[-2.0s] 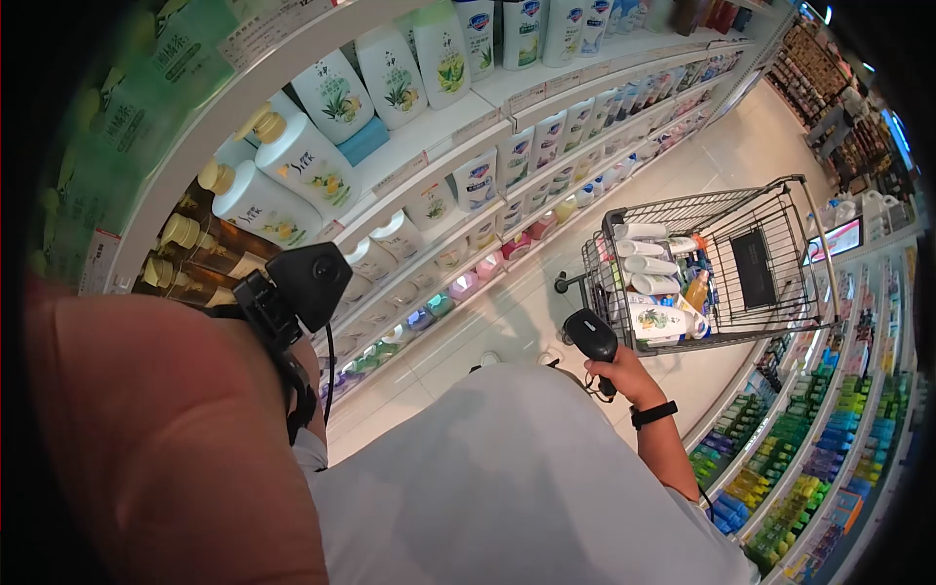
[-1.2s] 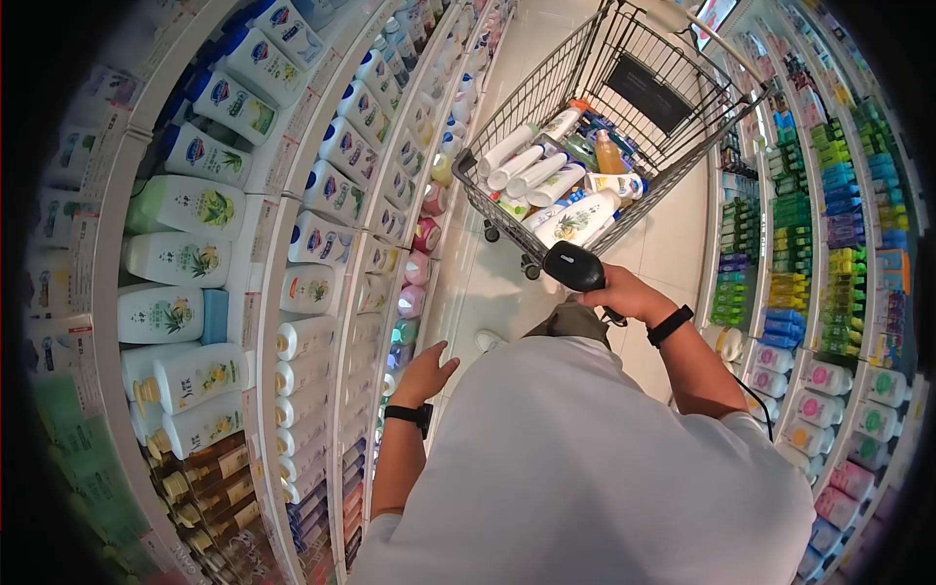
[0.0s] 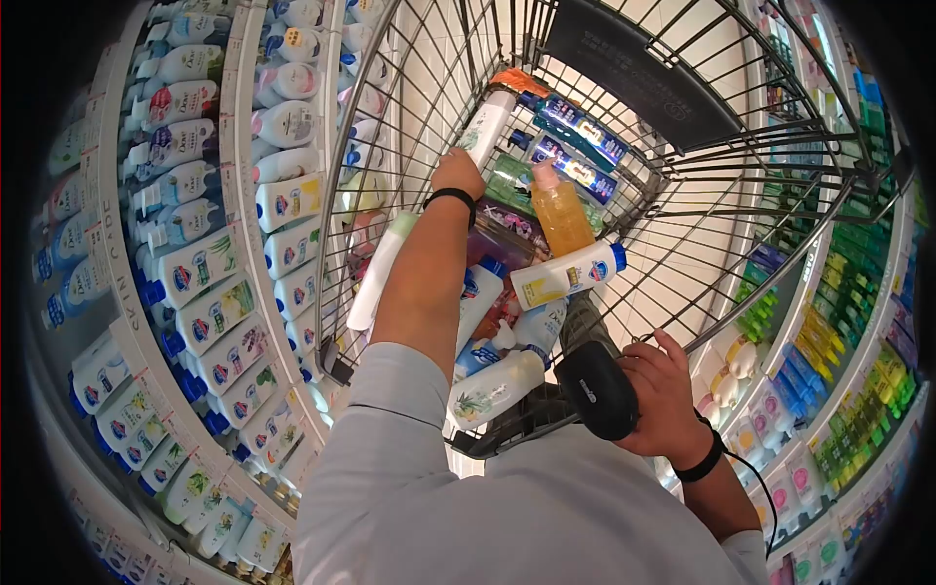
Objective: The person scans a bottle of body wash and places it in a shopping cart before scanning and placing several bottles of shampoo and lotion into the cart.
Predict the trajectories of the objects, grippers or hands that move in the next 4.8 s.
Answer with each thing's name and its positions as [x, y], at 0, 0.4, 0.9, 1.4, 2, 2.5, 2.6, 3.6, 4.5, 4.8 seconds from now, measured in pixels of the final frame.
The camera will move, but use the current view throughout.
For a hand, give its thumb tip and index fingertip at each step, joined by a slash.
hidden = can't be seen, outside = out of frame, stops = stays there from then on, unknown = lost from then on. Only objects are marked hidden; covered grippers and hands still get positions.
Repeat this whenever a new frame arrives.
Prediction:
black and orange barcode scanner: [597, 390] [598, 391] [564, 521] outside outside outside outside outside [383, 575] [385, 567]
white herbal body wash bottle with beige cap: [483, 132] [483, 129] [451, 433] outside outside outside [270, 570] [225, 520] stops
left hand: [474, 178]/[451, 157] [480, 160]/[460, 156] [453, 471]/[429, 430] outside outside outside/[280, 569] [291, 575]/[269, 555] [239, 523]/[230, 518] [246, 505]/[242, 498] [252, 509]/[248, 505]
right hand: [606, 416]/[612, 375] [611, 423]/[614, 378] [564, 571]/[538, 446] outside outside outside outside outside/[351, 565] outside/[362, 550] [387, 584]/[364, 542]

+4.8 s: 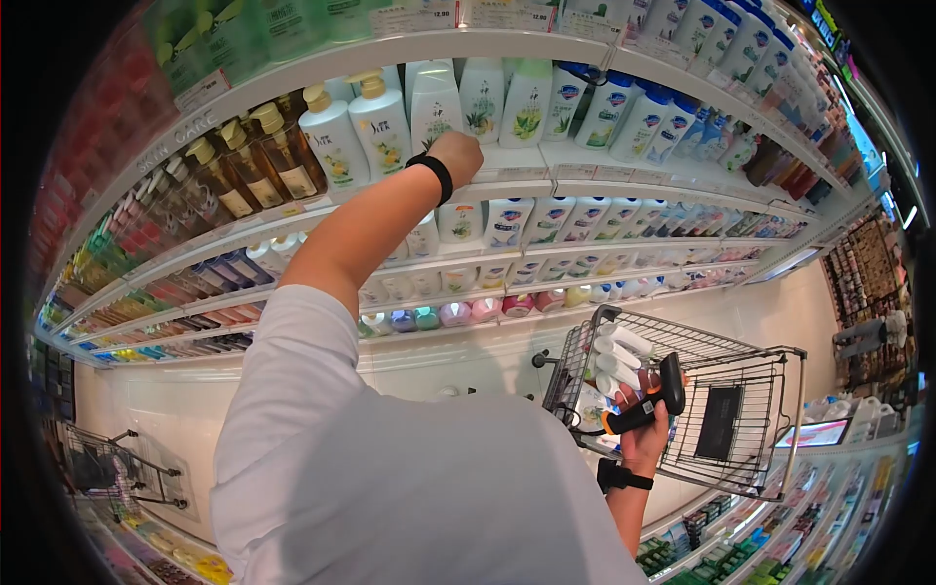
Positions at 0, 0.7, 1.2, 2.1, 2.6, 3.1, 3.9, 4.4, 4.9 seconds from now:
black and orange barcode scanner: [658, 396] [662, 407] [688, 471] [681, 483] [691, 462] [684, 426] [681, 426] [685, 430] [683, 436]
white herbal body wash bottle with beige cap: hidden [592, 415] [592, 415] [607, 429] [618, 418] [600, 287] [498, 99] [486, 102] [485, 106]
left hand: [458, 169]/[459, 164] [462, 166]/[460, 153] [552, 323]/[562, 311] [597, 436]/[620, 401] [611, 434]/[628, 397] [631, 324]/[598, 266] [537, 131]/[477, 95] [517, 134]/[459, 113] [515, 148]/[462, 123]
right hand: [662, 403]/[656, 376] [666, 414]/[658, 390] [694, 470]/[686, 458] [679, 485]/[670, 483] [688, 467]/[680, 466] [682, 431]/[673, 427] [681, 431]/[672, 428] [683, 437]/[675, 433] [679, 443]/[674, 439]

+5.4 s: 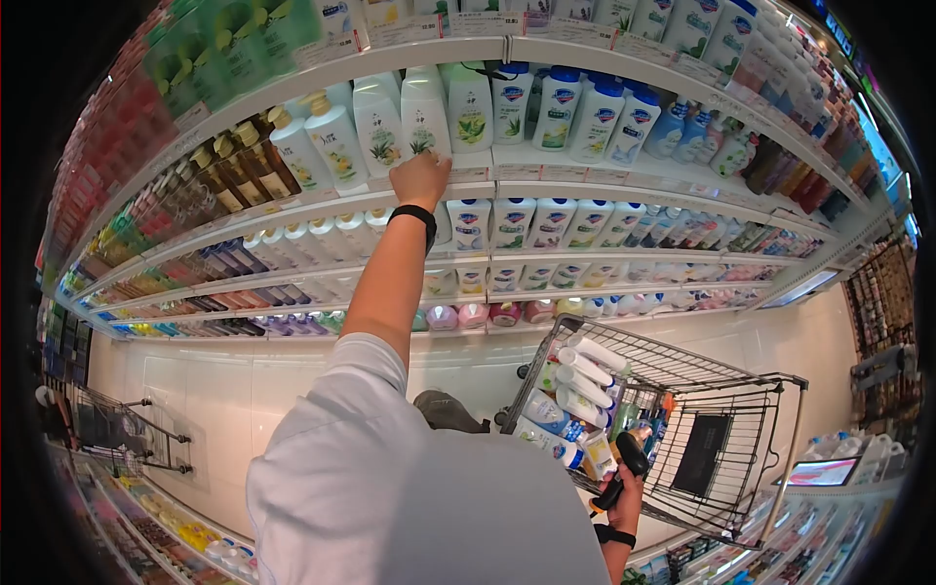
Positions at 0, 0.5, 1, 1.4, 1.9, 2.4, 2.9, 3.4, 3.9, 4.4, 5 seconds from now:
black and orange barcode scanner: [629, 459] [630, 457] [630, 458] [629, 451] [631, 463] [641, 473] [619, 471] [606, 475] stops
left hand: [448, 162]/[429, 167] [447, 161]/[434, 168] [379, 91]/[368, 74] [388, 86]/[376, 69] [381, 85]/[364, 67] [528, 292]/[531, 280] [542, 417]/[555, 402] [537, 420]/[534, 412] stops
right hand: [624, 466]/[621, 461] [623, 463]/[621, 459] [624, 464]/[620, 460] [623, 457]/[620, 454] [624, 467]/[618, 468] [635, 476]/[629, 476] [607, 484]/[613, 481] [597, 494]/[608, 489] stops

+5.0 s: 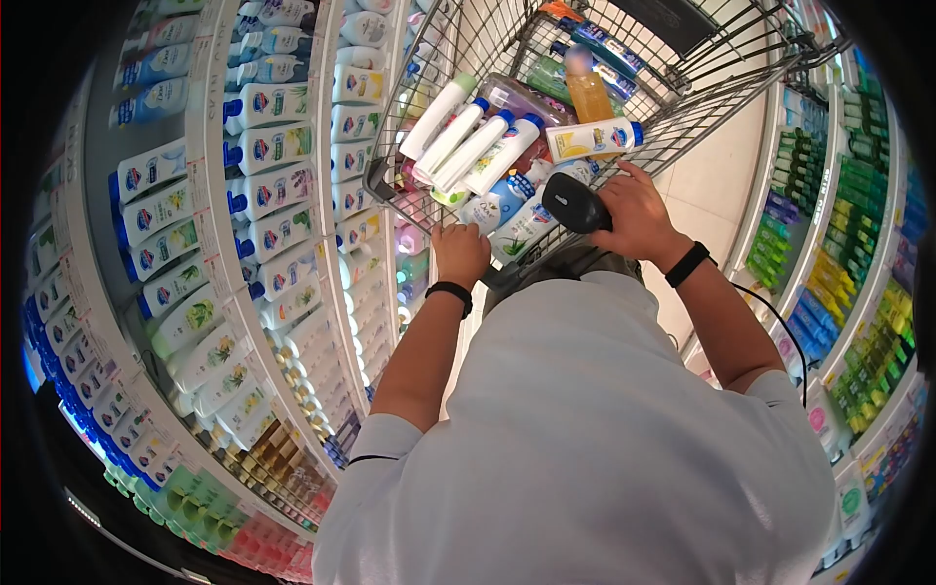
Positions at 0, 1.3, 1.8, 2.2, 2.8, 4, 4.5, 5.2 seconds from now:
black and orange barcode scanner: [576, 205] [583, 185] [582, 185] [580, 189] [578, 195] stops
blue-capped Safeguard bottle with green label: [474, 151] [474, 151] [474, 151] [474, 151] [474, 151] [529, 80] stops
left hand: [482, 238]/[475, 234] [481, 237]/[475, 238] [482, 242]/[476, 239] [487, 242]/[473, 215] [483, 193]/[465, 188] [486, 193]/[481, 188] [515, 254]/[505, 237] [503, 268]/[496, 267]

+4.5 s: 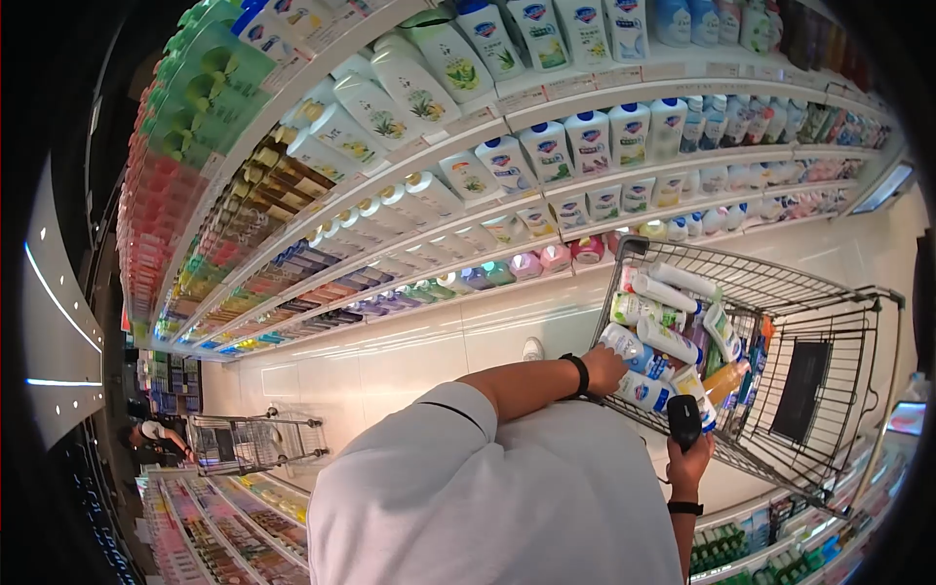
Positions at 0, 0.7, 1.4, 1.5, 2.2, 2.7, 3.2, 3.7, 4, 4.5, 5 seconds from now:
black and orange barcode scanner: [683, 421] [685, 417] [657, 405] [660, 404] [663, 398] [662, 399] [658, 396] [653, 408] [704, 429] [711, 442] [713, 442]
blue-capped Safeguard bottle with yellow label: [693, 392] [693, 392] [693, 392] [693, 392] [693, 392] [693, 392] [693, 392] [693, 392] [693, 392] [695, 408] [721, 393]
wire shopping cart: [743, 363] [743, 363] [743, 363] [743, 363] [734, 358] [731, 362] [728, 368] [739, 381] stops
left hand: [613, 388]/[617, 373] [595, 382]/[589, 374] [555, 389]/[583, 375] [548, 387]/[575, 372] [477, 365]/[476, 361] [487, 357]/[485, 349] [498, 359]/[497, 351] [608, 321]/[613, 311] [685, 359]/[694, 346] [686, 401]/[708, 391] [714, 399]/[720, 381]
right hand: [671, 440]/[679, 431] [668, 434]/[677, 428] [641, 421]/[655, 417] [643, 421]/[656, 418] [650, 411]/[657, 411] [649, 412]/[658, 413] [645, 413]/[657, 412] [642, 432]/[656, 416] [691, 457]/[707, 436] [706, 463]/[716, 455] [708, 463]/[717, 454]

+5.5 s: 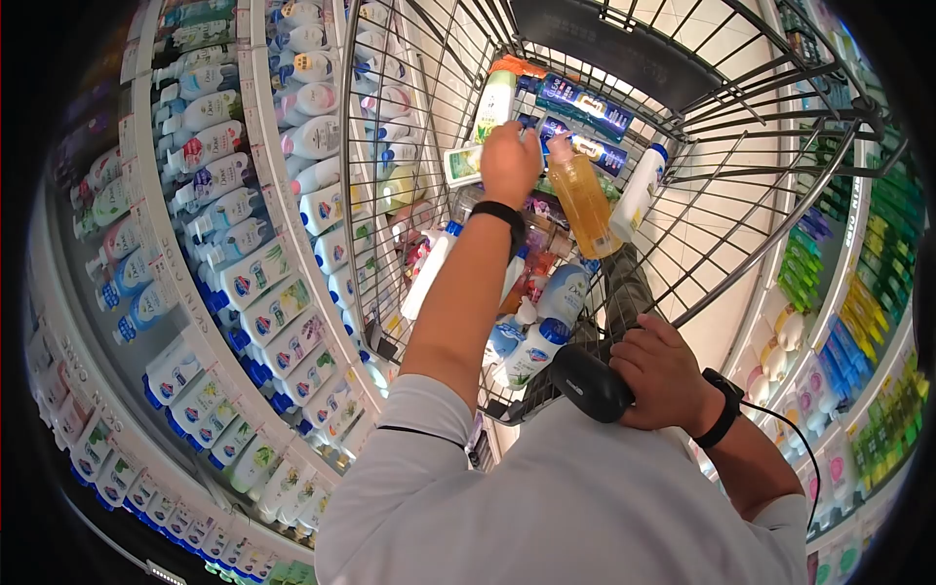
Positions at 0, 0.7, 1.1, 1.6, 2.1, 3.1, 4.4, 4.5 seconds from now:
black and orange barcode scanner: [591, 383] [587, 381] [586, 377] [584, 375] [489, 474] [389, 553] [379, 545] [380, 549]
white aloe body wash bottle with green cap: [493, 107] [496, 103] [496, 105] [430, 170] [318, 495] [368, 554] stops
blue-capped Safeguard bottle with green label: [475, 164] [521, 174] [521, 174] [521, 174] [521, 174] hidden hidden hidden
left hand: [533, 131]/[519, 129] [512, 134]/[489, 128] [500, 137]/[484, 132] [436, 215]/[431, 172] [308, 515]/[299, 486] outside/[326, 572] [340, 574]/[335, 562] [337, 579]/[336, 569]
right hand: [618, 399]/[618, 367] [614, 390]/[617, 362] [610, 391]/[613, 360] [608, 398]/[611, 378] [505, 488]/[489, 466] [396, 566]/[377, 544] [387, 556]/[363, 533] [387, 561]/[362, 539]

